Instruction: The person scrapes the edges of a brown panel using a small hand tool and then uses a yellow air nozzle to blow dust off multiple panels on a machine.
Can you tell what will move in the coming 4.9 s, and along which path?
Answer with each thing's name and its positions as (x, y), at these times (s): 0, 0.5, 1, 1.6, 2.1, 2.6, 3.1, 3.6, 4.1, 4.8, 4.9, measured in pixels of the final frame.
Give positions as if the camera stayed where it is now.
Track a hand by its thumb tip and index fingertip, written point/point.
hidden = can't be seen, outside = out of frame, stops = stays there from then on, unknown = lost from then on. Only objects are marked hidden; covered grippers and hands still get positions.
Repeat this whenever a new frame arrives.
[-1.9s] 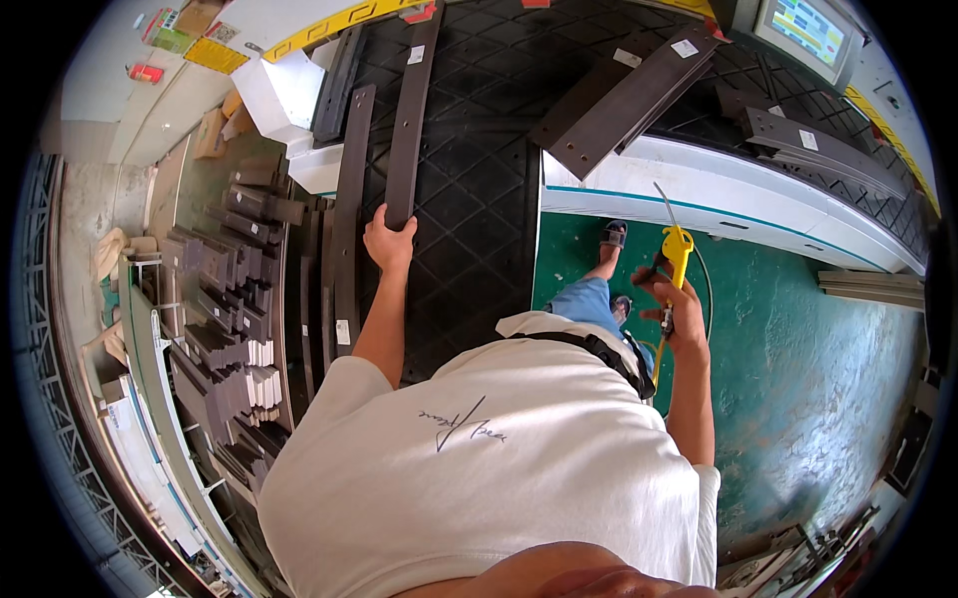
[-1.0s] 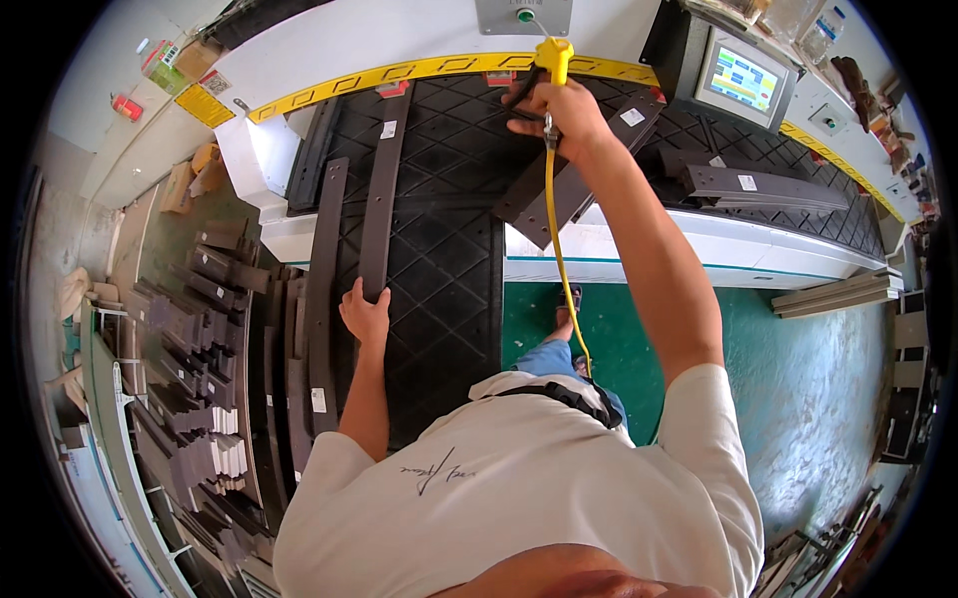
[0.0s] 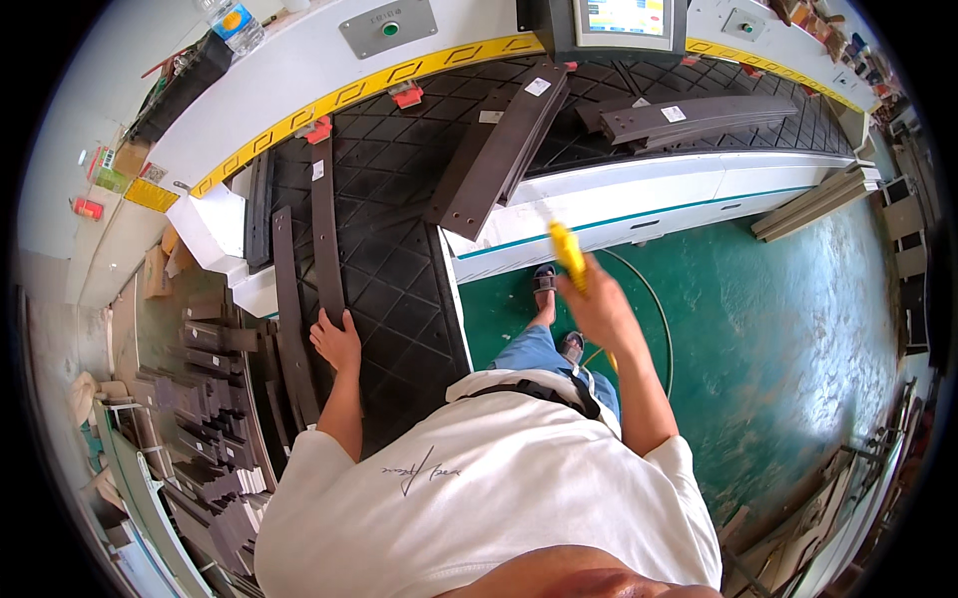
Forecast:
long brown panel with white label: (328, 269) (325, 251) (323, 252) (313, 248) (325, 248) (329, 263) stops
yellow air nozzle gun: (567, 251) (638, 254) (510, 306) (478, 322) (492, 327) (515, 312) (513, 314) (512, 314) (518, 307) (513, 314) (512, 317)
left hand: (346, 312)/(321, 309) (344, 296)/(320, 286) (339, 296)/(320, 285) (335, 294)/(315, 283) (345, 295)/(324, 283) stops
right hand: (561, 278)/(575, 252) (616, 274)/(627, 263) (516, 340)/(506, 328) (488, 334)/(484, 339) (504, 347)/(502, 340) (518, 334)/(519, 328) (516, 334)/(520, 336) (515, 335)/(516, 332) (520, 328)/(521, 328) (516, 337)/(518, 339) (515, 338)/(513, 338)

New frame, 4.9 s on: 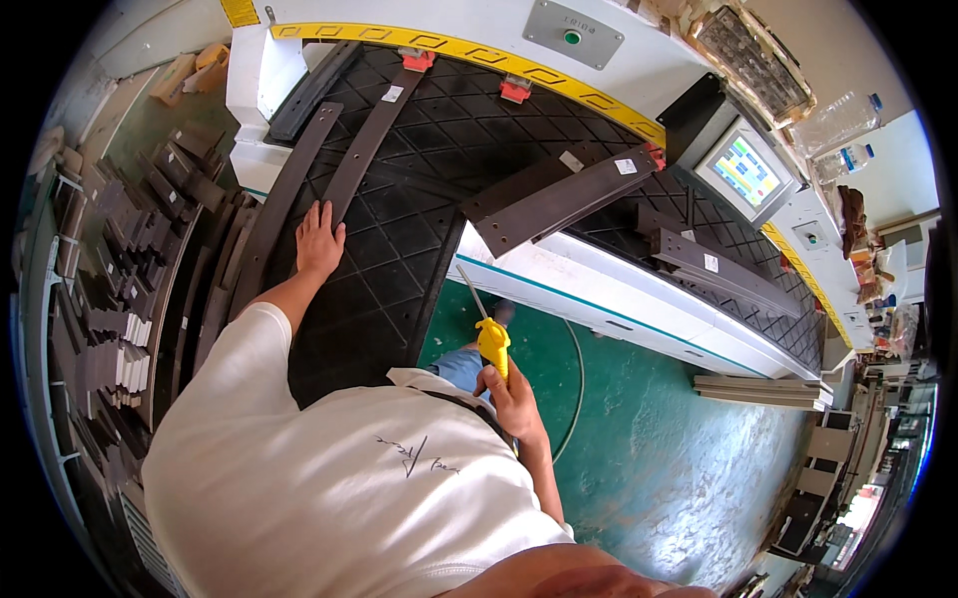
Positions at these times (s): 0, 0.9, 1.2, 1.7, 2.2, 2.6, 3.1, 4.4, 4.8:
long brown panel with white label: (344, 182) (346, 179) (353, 168) (364, 202) (375, 254) (381, 249) (356, 244) (186, 176) (318, 86)
yellow air nozzle gun: (494, 345) (512, 335) (492, 340) (455, 305) (496, 154) (513, 166) (535, 236) (551, 380) (563, 353)
left hand: (340, 224)/(327, 201) (340, 224)/(326, 200) (356, 196)/(341, 173) (363, 242)/(347, 216) (369, 304)/(345, 274) (377, 290)/(352, 261) (334, 246)/(356, 265) (125, 108)/(150, 97) (266, 75)/(267, 75)
right hand: (488, 365)/(482, 362) (499, 356)/(502, 350) (483, 362)/(481, 359) (455, 325)/(460, 337) (489, 164)/(498, 178) (505, 176)/(517, 188) (540, 260)/(533, 275) (539, 402)/(531, 377) (551, 372)/(544, 354)

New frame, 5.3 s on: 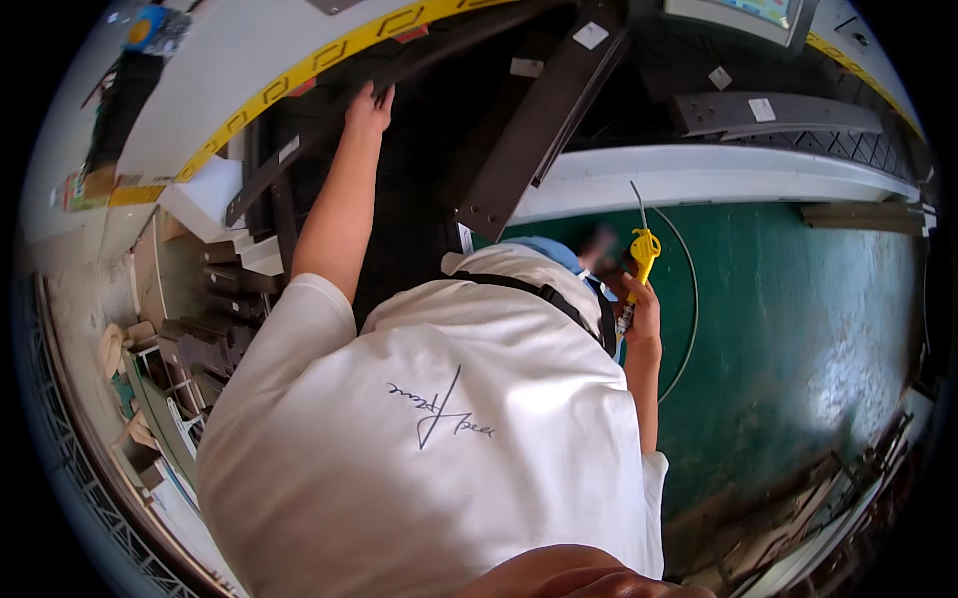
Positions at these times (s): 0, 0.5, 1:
long brown panel with white label: (367, 93) (393, 58) (365, 61)
yellow air nozzle gun: (644, 254) (638, 306) (636, 307)
left hand: (365, 80)/(372, 77) (438, 57)/(431, 54) (482, 49)/(450, 27)
right hand: (627, 276)/(621, 257) (621, 325)/(620, 306) (619, 326)/(617, 309)

